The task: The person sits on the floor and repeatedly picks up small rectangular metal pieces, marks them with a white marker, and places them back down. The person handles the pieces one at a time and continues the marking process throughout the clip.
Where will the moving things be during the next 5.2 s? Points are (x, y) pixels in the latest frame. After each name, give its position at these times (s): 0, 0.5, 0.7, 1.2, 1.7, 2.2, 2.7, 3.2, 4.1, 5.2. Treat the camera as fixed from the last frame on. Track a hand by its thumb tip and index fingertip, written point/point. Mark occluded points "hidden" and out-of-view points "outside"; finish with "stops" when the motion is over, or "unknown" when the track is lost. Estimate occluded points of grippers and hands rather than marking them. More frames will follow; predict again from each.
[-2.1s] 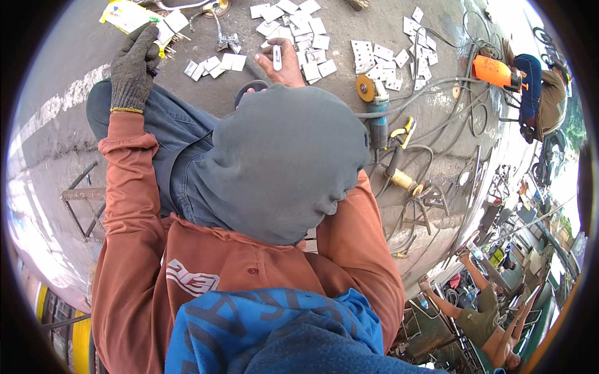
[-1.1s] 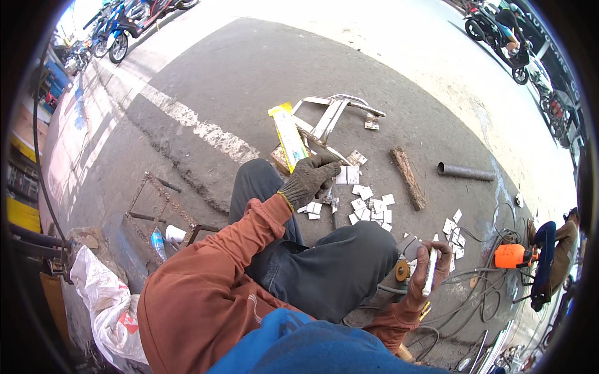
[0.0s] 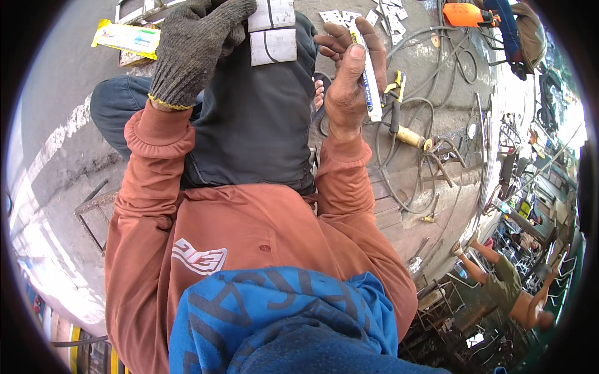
white marker pen: (366, 73) (355, 84) (352, 90) (340, 87) (324, 72) (324, 72) (334, 86) (327, 79) (246, 16) (281, 58)
small metal plate with a black line: (271, 13) (269, 14) (269, 16) (269, 14) (267, 16) (269, 16) (268, 15) (215, 20) (169, 31) outside
left hand: outside outside/(255, 0) outside/(250, 2) outside/(254, 1) (240, 1)/outside outside (249, 0)/(250, 5) outside (152, 35)/(155, 35) outside
right hand: (358, 49)/(360, 23) (337, 64)/(346, 48) (327, 72)/(333, 54) (310, 71)/(320, 49) (297, 60)/(302, 39) (293, 62)/(302, 40) (304, 76)/(308, 62) (291, 59)/(307, 25) (241, 16)/(246, 2) (253, 53)/(294, 23)

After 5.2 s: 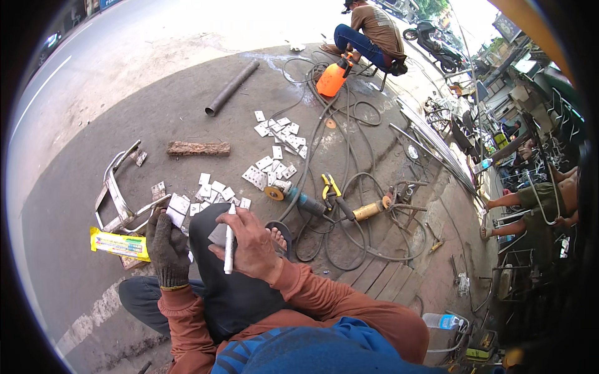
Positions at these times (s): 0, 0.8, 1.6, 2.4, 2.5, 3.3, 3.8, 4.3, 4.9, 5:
white marker pen: (229, 240) (269, 248) (266, 238) (271, 242) (265, 244) (255, 244) (266, 248) (253, 247) (215, 220) (212, 215)
small metal plate with a black line: (178, 209) (210, 215) (208, 216) (210, 217) (211, 216) (210, 218) (211, 220) (182, 228) (161, 233) (164, 235)
left hand: (164, 216)/(166, 213) (193, 220)/(194, 215) (193, 211)/(195, 209) (190, 215)/(190, 211) (190, 216)/(190, 212) (197, 213)/(198, 210) (194, 214)/(196, 212) (145, 212)/(148, 218) (152, 240)/(153, 239) (155, 239)/(156, 240)
right hand: (214, 245)/(222, 217) (255, 236)/(260, 208) (256, 233)/(254, 213) (256, 245)/(253, 228) (250, 247)/(246, 230) (240, 244)/(236, 229) (250, 252)/(244, 240) (237, 236)/(229, 219) (210, 224)/(210, 214) (203, 221)/(202, 210)

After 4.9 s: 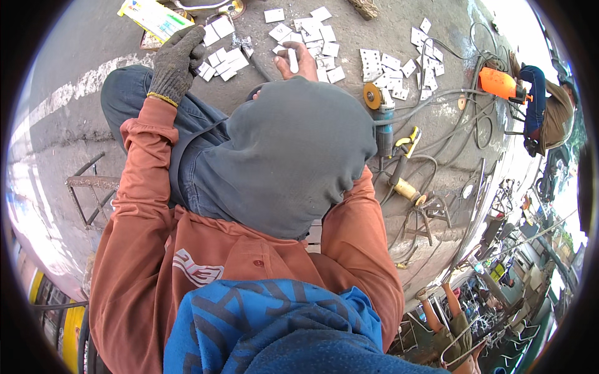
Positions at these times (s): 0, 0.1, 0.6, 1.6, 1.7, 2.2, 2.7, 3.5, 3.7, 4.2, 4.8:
white marker pen: (293, 61) (294, 52) (274, 28) (329, 128) (328, 130) (401, 174) (365, 154) (375, 178) (367, 177) (345, 166) (343, 166)
small metal plate with a black line: (217, 30) (219, 34) (233, 42) (320, 52) (322, 52) (317, 48) (314, 64) (318, 75) (318, 78) stops
left hand: (198, 32)/(201, 30) (203, 33)/(204, 32) (220, 36)/(220, 36) (291, 41)/(297, 30) (293, 42)/(299, 31) (290, 28)/(294, 25) (288, 41)/(290, 31) (302, 50)/(301, 50) (309, 53)/(307, 50) (305, 53)/(302, 51) (308, 55)/(306, 54)
right hand: (283, 61)/(292, 50) (278, 50)/(288, 38) (280, 20)/(276, 8) (328, 100)/(350, 93) (326, 102)/(347, 96) (408, 159)/(408, 127) (375, 149)/(353, 123) (373, 173)/(383, 142) (355, 166)/(363, 139) (325, 148)/(340, 128) (324, 148)/(339, 128)

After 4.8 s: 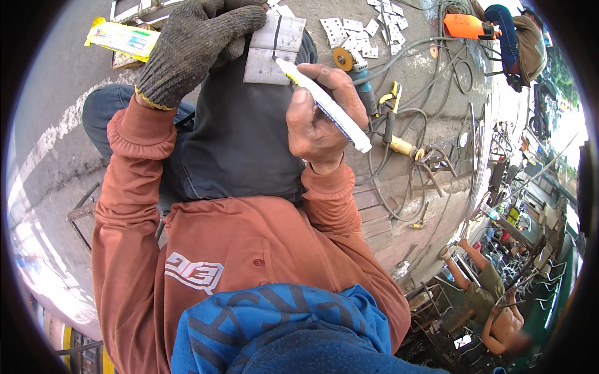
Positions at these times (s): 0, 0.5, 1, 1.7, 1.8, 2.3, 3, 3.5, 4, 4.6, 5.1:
white marker pen: (323, 103) (355, 107) (398, 81) (239, 32) (239, 32) (350, 5) (252, 29) (305, 1) (369, 23) (342, 82) (367, 98)
small metal plate with a black line: (278, 33) (277, 29) (202, 23) (152, 28) (154, 27) (157, 21) (158, 26) (148, 28) (175, 3) (265, 20) (271, 17)
small rectangular metal plate: (270, 66) (270, 66) (370, 52) hidden hidden hidden hidden hidden hidden hidden hidden
small rectangular metal plate: hidden hidden hidden hidden hidden hidden hidden (290, 13) (334, 8) (271, 53) (271, 53)
left hand: (263, 12)/(262, 15) (260, 5)/(261, 9) (89, 30)/(93, 36) (136, 31)/(137, 33) (138, 28)/(140, 31) (139, 25)/(143, 24) (140, 27)/(143, 27) (133, 33)/(135, 28) (148, 11)/(156, 2) outside/(242, 3) outside/(248, 2)
right hand: (300, 92)/(309, 67) (337, 91)/(343, 63) (382, 58)/(394, 48) (246, 32)/(241, 19) (247, 33)/(242, 17) outside (258, 31)/(248, 17) (283, 5)/outside (338, 9)/outside (310, 61)/(342, 39) (368, 88)/(366, 55)

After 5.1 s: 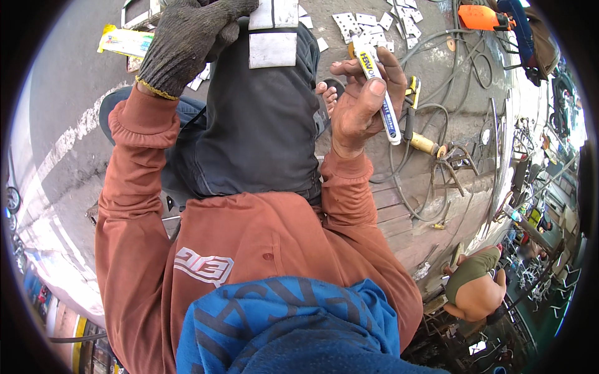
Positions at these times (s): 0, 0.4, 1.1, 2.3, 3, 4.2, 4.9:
white marker pen: (377, 91) (351, 95) (330, 79) (332, 95) (398, 26) (281, 12) (297, 67)
small metal plate with a black line: (273, 14) (272, 17) (272, 18) (271, 18) (138, 14) (110, 55) outside
small rectangular metal plate: (272, 50) (272, 50) (272, 50) (272, 50) (370, 16) hidden hidden
left hand: outside/(249, 2) (251, 0)/(252, 5) (254, 0)/(256, 4) (256, 0)/(260, 5) (120, 23)/(127, 22) (97, 59)/(99, 54) outside
right hand: (377, 80)/(374, 47) (334, 85)/(343, 58) (308, 68)/(310, 44) (309, 83)/(312, 62) (382, 12)/(385, 2) (283, 19)/(282, 4) (274, 56)/(303, 31)

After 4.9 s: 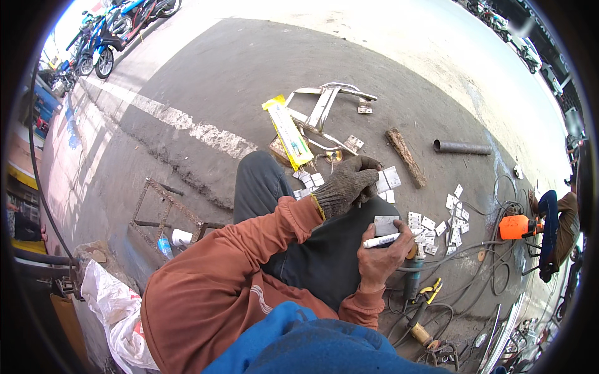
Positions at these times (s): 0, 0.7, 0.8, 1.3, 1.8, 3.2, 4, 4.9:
white marker pen: (382, 240) (395, 270) (411, 275) (400, 274) (391, 266) (392, 257) (411, 252) hidden
small metal plate with a black line: (387, 180) (396, 203) (395, 203) (389, 205) (382, 202) (385, 204) (386, 188) (299, 146)
left hand: (377, 172)/(379, 170) (387, 191)/(388, 186) (388, 191)/(388, 186) (388, 192)/(384, 190) (374, 184)/(372, 179) (379, 192)/(377, 184) (376, 177)/(379, 173) (292, 137)/(292, 136)
right hand: (374, 227)/(397, 222) (393, 251)/(422, 243) (412, 273)/(428, 253) (400, 267)/(415, 249) (382, 255)/(397, 248) (386, 245)/(395, 237) (402, 236)/(419, 223) (361, 209)/(364, 204)

